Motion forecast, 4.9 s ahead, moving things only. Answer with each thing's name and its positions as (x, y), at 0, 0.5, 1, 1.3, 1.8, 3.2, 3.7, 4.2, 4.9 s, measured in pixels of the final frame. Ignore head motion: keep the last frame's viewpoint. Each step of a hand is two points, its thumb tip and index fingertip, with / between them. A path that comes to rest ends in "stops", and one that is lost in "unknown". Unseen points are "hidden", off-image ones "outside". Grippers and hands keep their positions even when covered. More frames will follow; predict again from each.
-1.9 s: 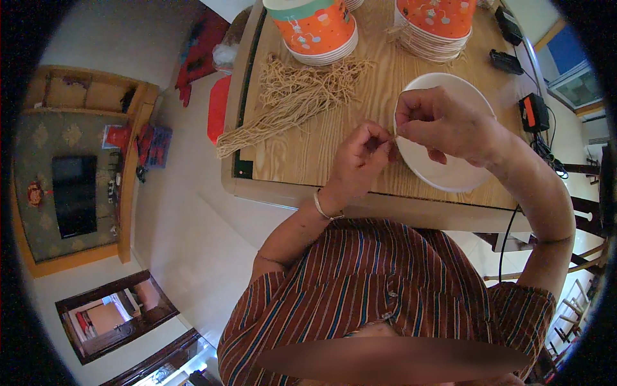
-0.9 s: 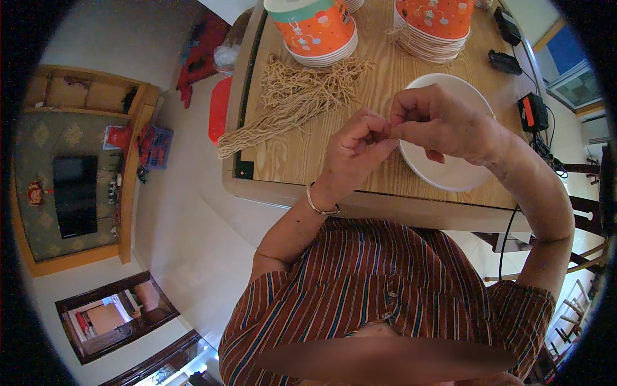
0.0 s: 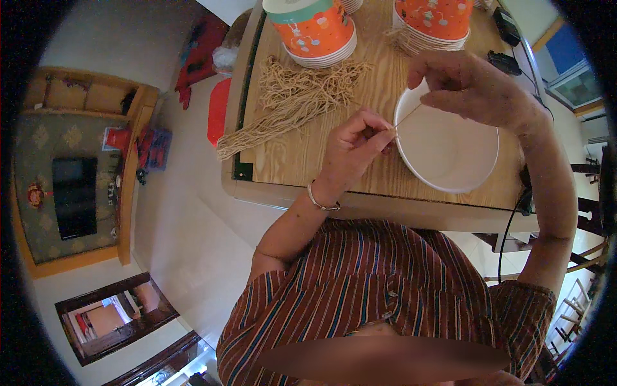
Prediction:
orange paper bucket with white interior: (447, 138) (447, 138) (447, 138) (451, 143) (446, 148) (454, 144) hidden outside outside
piece of tan twine: (408, 116) (411, 130) (416, 120) (426, 99) (413, 93) hidden hidden hidden (442, 8)
left hand: (391, 137)/(388, 135) (393, 144)/(389, 139) (402, 145)/(399, 139) (394, 135)/(388, 131) (394, 123)/(389, 125) (403, 134)/(398, 134) outside outside (407, 0)/outside
right hand: (429, 104)/(420, 92) (433, 122)/(437, 119) (438, 97)/(441, 98) (465, 69)/(470, 70) (443, 86)/(446, 95) (498, 161)/(505, 175) outside outside outside

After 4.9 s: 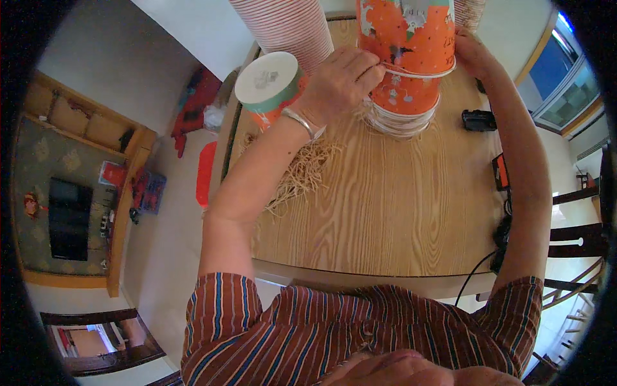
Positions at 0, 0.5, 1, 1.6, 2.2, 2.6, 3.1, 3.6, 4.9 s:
orange paper bucket with white interior: (406, 35) (403, 43) (405, 50) (398, 56) (408, 59) (404, 60) stops
piece of tan twine: (410, 75) (409, 89) (403, 98) (397, 107) (406, 111) (404, 113) hidden hidden hidden
short stack of orange paper buckets: (295, 144) (295, 144) (295, 144) (295, 144) (295, 144) (295, 144) (295, 144) (295, 144) (287, 130)
left hand: (369, 78)/(378, 70) (367, 90)/(376, 82) (365, 92)/(369, 83) (362, 99)/(365, 91) (363, 101)/(365, 93) (364, 102)/(366, 93) (359, 105)/(364, 96) (370, 126)/(371, 111) (294, 71)/(257, 34)
right hand: (436, 34)/(424, 28) (433, 44)/(422, 40) (432, 54)/(421, 47) (431, 55)/(420, 50) (434, 62)/(425, 56) unknown

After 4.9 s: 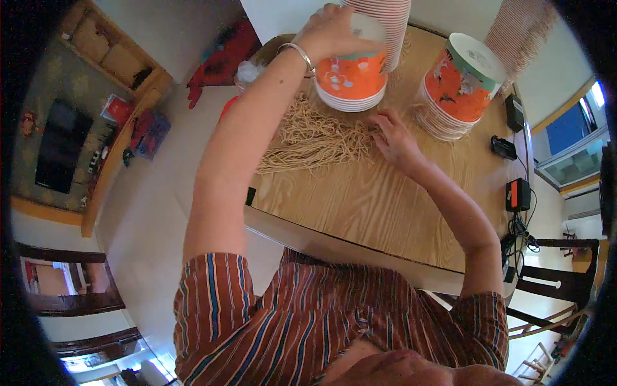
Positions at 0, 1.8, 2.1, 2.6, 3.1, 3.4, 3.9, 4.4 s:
orange paper bucket with white interior: (351, 56) (362, 161) (379, 174) (419, 172) (411, 169) stops
left hand: (382, 51)/(354, 6) (284, 118)/(331, 111) (324, 135)/(359, 137) (285, 155)/(286, 150) (306, 175)/(309, 166) (310, 176)/(314, 166) (324, 186)/(319, 175) (320, 208)/(317, 202)
right hand: (381, 137)/(377, 120) (417, 129)/(413, 107) (423, 129)/(421, 117) (465, 163)/(456, 159) (459, 184)/(455, 180) (396, 257)/(388, 248) (348, 257)/(347, 249) (336, 222)/(333, 220)

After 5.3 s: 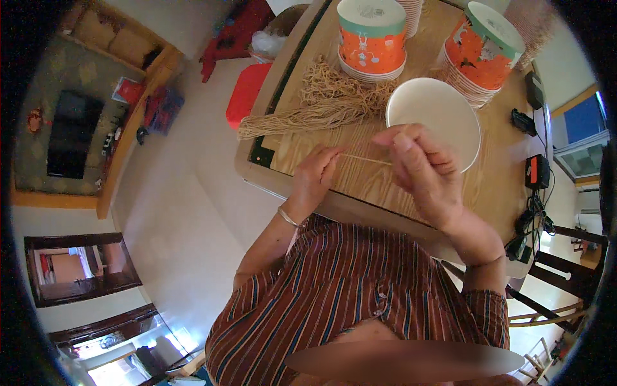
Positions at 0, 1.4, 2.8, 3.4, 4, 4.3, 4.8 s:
piece of tan twine: (367, 159) (387, 145) (401, 119) stops
left hand: (336, 160)/(340, 151) (372, 146)/(374, 149) (391, 120)/(393, 116) (395, 124)/(396, 118) (392, 123)/(395, 116) (392, 121)/(397, 115) (390, 123)/(393, 117)
right hand: (400, 137)/(376, 145) (403, 153)/(405, 142) (410, 127)/(415, 119) (411, 131)/(415, 121) (413, 136)/(417, 124) stops

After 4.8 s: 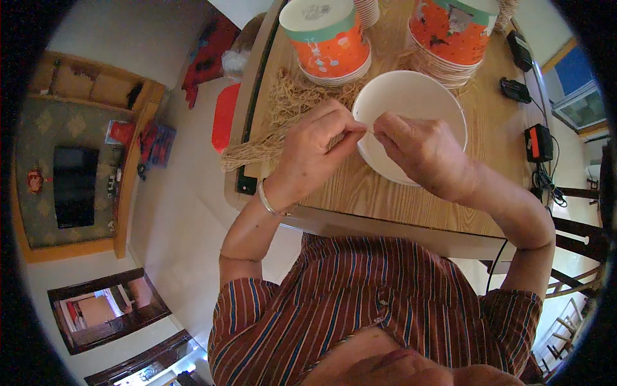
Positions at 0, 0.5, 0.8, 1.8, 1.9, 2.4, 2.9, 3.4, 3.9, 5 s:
piece of tan twine: (370, 131) (369, 131) (371, 127) (367, 130) (366, 129) (365, 129) (361, 128) (356, 128) (356, 127) (366, 133)
left hand: (356, 134)/(356, 128) (352, 133)/(354, 127) (351, 136)/(355, 129) (345, 131)/(350, 111) (346, 132)/(350, 113) (346, 133)/(351, 115) (345, 132)/(349, 119) (346, 136)/(345, 126) (345, 132)/(345, 125) (357, 134)/(353, 129)
right hand: (383, 138)/(388, 132) (379, 136)/(381, 135) (381, 133)/(385, 139) (375, 135)/(377, 142) (375, 135)/(376, 141) (372, 135)/(372, 139) (370, 133)/(371, 139) (362, 131)/(366, 140) (366, 131)/(368, 138) (370, 138)/(372, 139)

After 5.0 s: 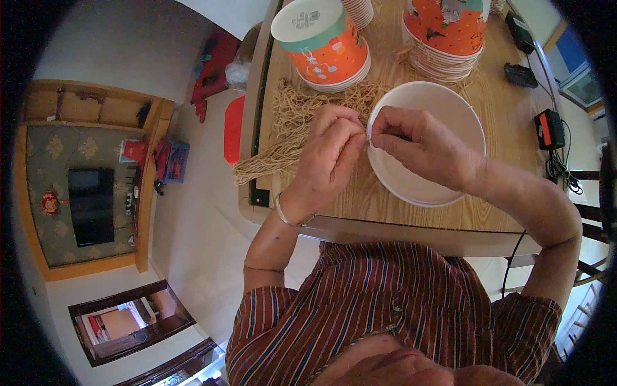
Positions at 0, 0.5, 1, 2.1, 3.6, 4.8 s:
left hand: (360, 142)/(356, 137) (363, 147)/(361, 141) (355, 147)/(353, 135) (357, 155)/(357, 143) (367, 147)/(359, 146) (358, 147)/(362, 142)
right hand: (373, 145)/(376, 145) (382, 147)/(387, 138) (389, 151)/(392, 156) (384, 153)/(385, 157) (382, 152)/(383, 151) (394, 151)/(396, 148)

